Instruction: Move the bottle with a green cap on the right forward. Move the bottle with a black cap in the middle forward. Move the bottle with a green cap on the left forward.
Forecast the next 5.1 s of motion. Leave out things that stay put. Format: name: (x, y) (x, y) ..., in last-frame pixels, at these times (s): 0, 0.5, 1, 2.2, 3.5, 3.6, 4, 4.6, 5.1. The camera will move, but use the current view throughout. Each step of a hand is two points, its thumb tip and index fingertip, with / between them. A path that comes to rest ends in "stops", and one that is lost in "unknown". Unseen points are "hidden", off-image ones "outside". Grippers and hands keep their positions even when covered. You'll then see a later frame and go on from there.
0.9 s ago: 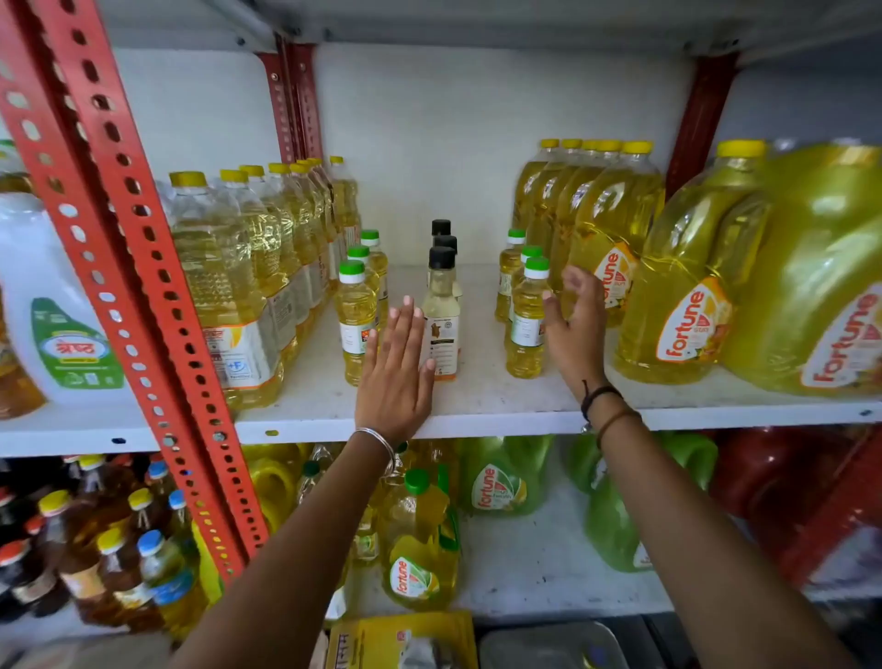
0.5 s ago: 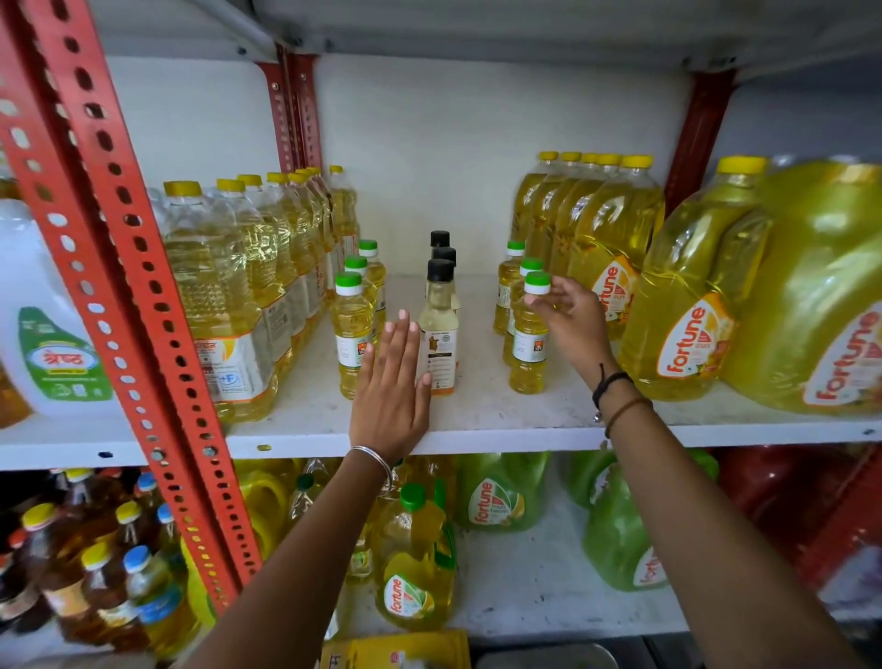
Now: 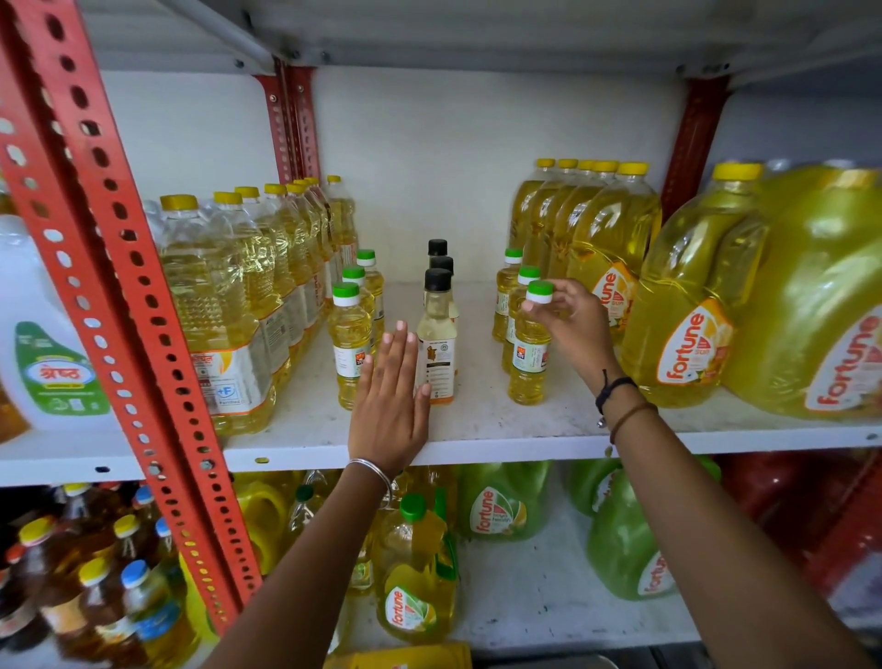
small oil bottle with green cap: (531, 348) (533, 347) (545, 366) (555, 369) stops
square bottle with black cap: (437, 342) (437, 342) (437, 342) (437, 342) (442, 355) (442, 357) (445, 369) (404, 377) (404, 377)
left hand: (424, 379)/(405, 332) (423, 379)/(406, 331) (424, 380)/(406, 333) (352, 387)/(335, 337) (354, 390)/(339, 340) (353, 390)/(339, 341) (355, 390)/(342, 341) (267, 369)/(242, 315) (267, 373)/(248, 319)
right hand: (524, 304)/(539, 285) (527, 300)/(541, 289) (540, 316)/(550, 304) (442, 303)/(458, 284) (431, 319)/(439, 309) (432, 323)/(439, 316) (435, 331)/(443, 321) (371, 304)/(388, 288) (337, 302)/(344, 279)

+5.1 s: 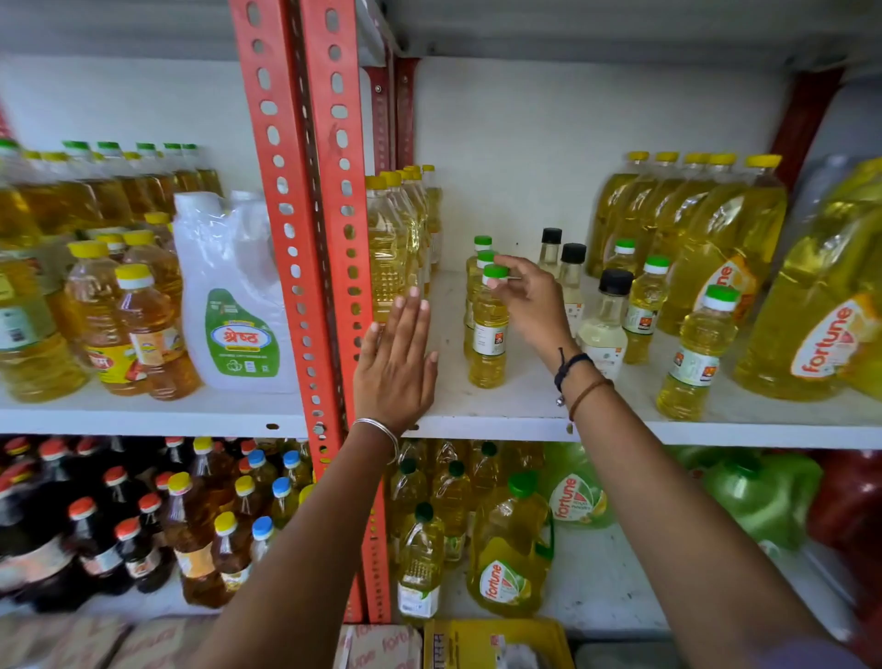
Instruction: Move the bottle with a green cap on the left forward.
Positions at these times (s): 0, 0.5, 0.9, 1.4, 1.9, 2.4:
small oil bottle with green cap: (489, 330) (483, 331) (479, 333) (489, 343) (493, 352) (499, 355)
left hand: (429, 345)/(415, 294) (430, 346)/(416, 295) (429, 344)/(415, 294) (430, 345)/(416, 296) (431, 346)/(417, 296) (472, 320)/(457, 261)
right hand: (489, 282)/(492, 260) (479, 276)/(495, 258) (468, 280)/(489, 263) (485, 293)/(492, 277) (488, 301)/(496, 283) (576, 256)/(584, 238)

